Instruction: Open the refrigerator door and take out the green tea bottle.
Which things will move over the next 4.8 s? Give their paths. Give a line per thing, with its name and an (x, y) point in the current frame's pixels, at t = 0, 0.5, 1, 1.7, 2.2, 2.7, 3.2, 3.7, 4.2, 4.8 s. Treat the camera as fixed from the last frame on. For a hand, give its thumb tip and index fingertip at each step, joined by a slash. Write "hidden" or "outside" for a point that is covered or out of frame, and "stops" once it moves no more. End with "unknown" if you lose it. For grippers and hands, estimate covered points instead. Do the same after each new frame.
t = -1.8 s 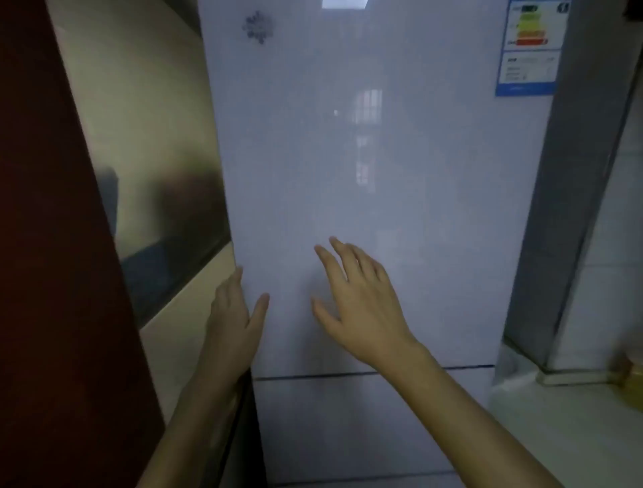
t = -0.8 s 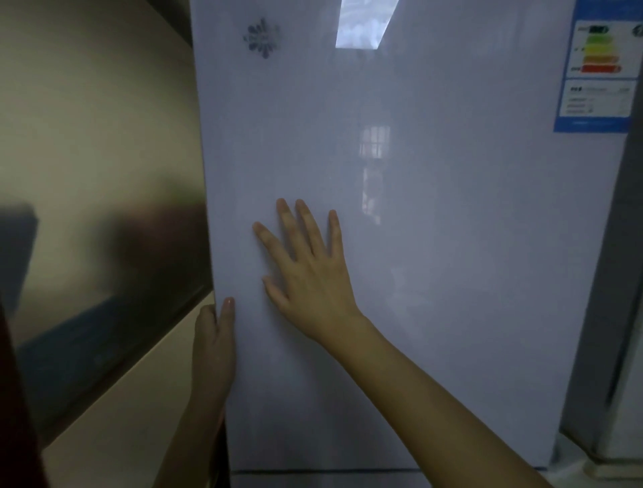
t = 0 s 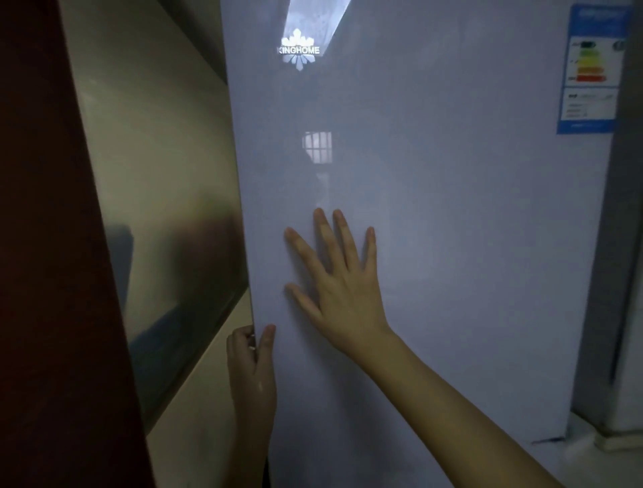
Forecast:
white upper refrigerator door: (422, 221) (441, 239) (494, 270) (604, 258) stops
left hand: (270, 325)/(263, 327) (275, 374)/(277, 393) outside (355, 487)/(328, 427) (349, 356)/(332, 322) (354, 306)/(341, 286) (356, 271)/(340, 257) (347, 252)/(330, 241) (376, 235)/(363, 228) (379, 240)/(360, 230)
right hand: (292, 279)/(300, 226) (244, 303)/(246, 214) unknown

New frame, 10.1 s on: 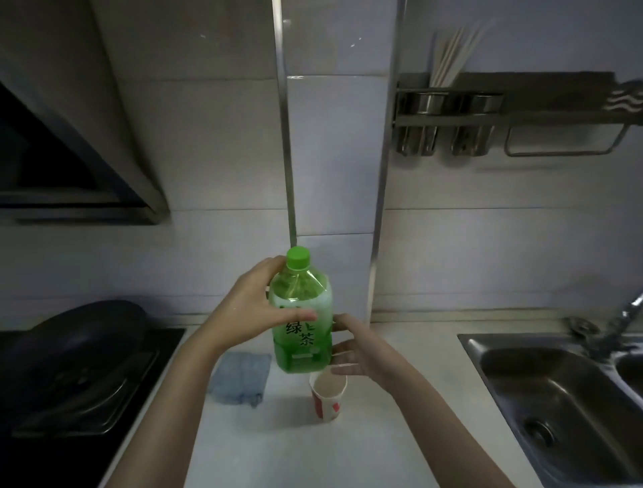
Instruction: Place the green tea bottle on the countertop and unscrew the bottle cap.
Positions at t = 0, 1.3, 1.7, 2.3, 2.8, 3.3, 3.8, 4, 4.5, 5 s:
large green tea bottle: (301, 315) (252, 350) (272, 389) (275, 404) (277, 403) (278, 403) stops
green bottle cap: (297, 257) (258, 311) (274, 355) (278, 365) stops
left hand: (319, 314)/(308, 262) (266, 356)/(261, 315) (285, 391)/(272, 356) (295, 405)/(283, 379) (292, 405)/(283, 377) (284, 418)/(272, 365) (272, 403)/(268, 374) stops
right hand: (332, 318)/(323, 331) (284, 355)/(276, 362) (279, 349)/(278, 342) (267, 358)/(288, 352) (265, 359)/(283, 361) (263, 363)/(290, 361) (263, 365)/(285, 360) (265, 368)/(281, 369) (274, 371)/(275, 362) (269, 364)/(276, 353)

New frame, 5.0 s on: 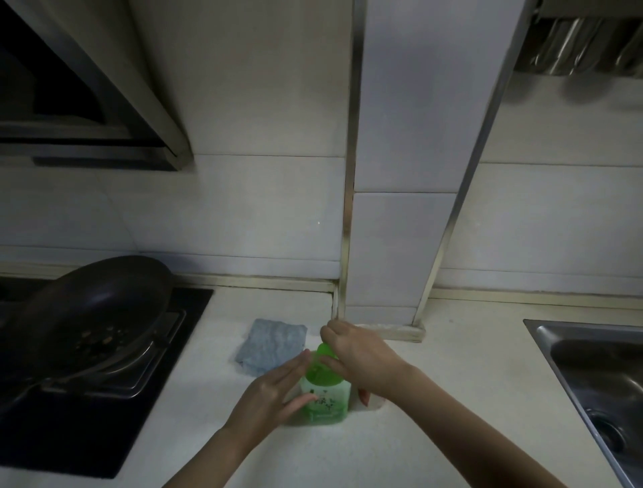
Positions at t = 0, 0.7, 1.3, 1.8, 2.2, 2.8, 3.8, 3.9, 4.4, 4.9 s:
green bottle cap: (325, 351) (323, 353) (322, 358) (325, 357) (325, 359) (324, 358) (409, 339) (418, 349) (415, 409) (415, 414)
left hand: (317, 397)/(313, 358) (317, 398)/(314, 355) (315, 401)/(313, 354) (316, 402)/(314, 352) (318, 403)/(319, 353) (315, 402)/(314, 352) (315, 398)/(312, 352) (318, 400)/(313, 352) (333, 418)/(312, 357) (335, 411)/(314, 356)
right hand: (315, 352)/(324, 338) (323, 353)/(320, 341) (327, 355)/(317, 345) (321, 356)/(319, 339) (314, 361)/(314, 332) (333, 358)/(314, 346) (400, 338)/(404, 324) (408, 348)/(414, 335) (407, 406)/(415, 388) (381, 413)/(407, 363)

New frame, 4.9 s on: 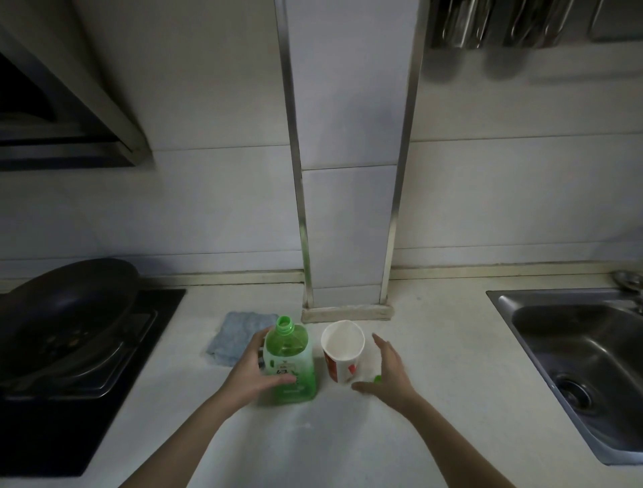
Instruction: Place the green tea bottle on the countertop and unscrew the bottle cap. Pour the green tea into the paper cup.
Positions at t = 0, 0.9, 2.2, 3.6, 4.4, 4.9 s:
large green tea bottle: (289, 363) (284, 348) (289, 305) (297, 292) (292, 289) (295, 286)
white and red paper cup: (344, 350) (344, 311) (360, 316) (364, 318) (360, 321) (361, 322)
left hand: (298, 380)/(278, 333) (297, 367)/(277, 323) (296, 332)/(306, 287) (288, 319)/(319, 283) stops
right hand: (348, 384)/(373, 336) (336, 340)/(354, 298) (364, 347)/(370, 292) (357, 352)/(373, 299) (350, 355)/(368, 306) (352, 357)/(370, 308)

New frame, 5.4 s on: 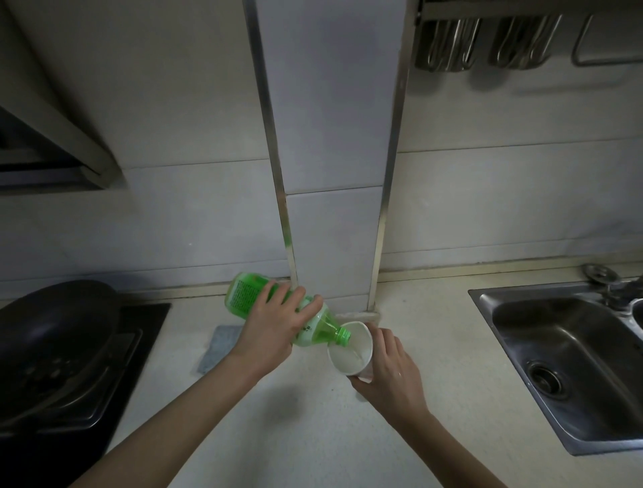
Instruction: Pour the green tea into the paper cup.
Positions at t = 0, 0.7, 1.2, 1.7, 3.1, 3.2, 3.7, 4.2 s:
large green tea bottle: (284, 310) (284, 311) (278, 307) (274, 300) (268, 280) stops
white and red paper cup: (353, 351) (352, 355) (347, 362) (343, 365) (347, 354) (347, 354) (345, 348) (343, 350)
left hand: (274, 338)/(309, 303) (277, 338)/(310, 303) (270, 337)/(304, 298) (267, 330)/(301, 291) (262, 310)/(295, 272) (263, 309)/(296, 271) (261, 308)/(295, 268) (266, 308)/(299, 270)
right hand: (346, 386)/(361, 333) (343, 389)/(360, 337) (336, 398)/(355, 347) (329, 400)/(350, 349) (334, 383)/(360, 338) (334, 383)/(359, 338) (331, 379)/(356, 336) (329, 378)/(357, 333)

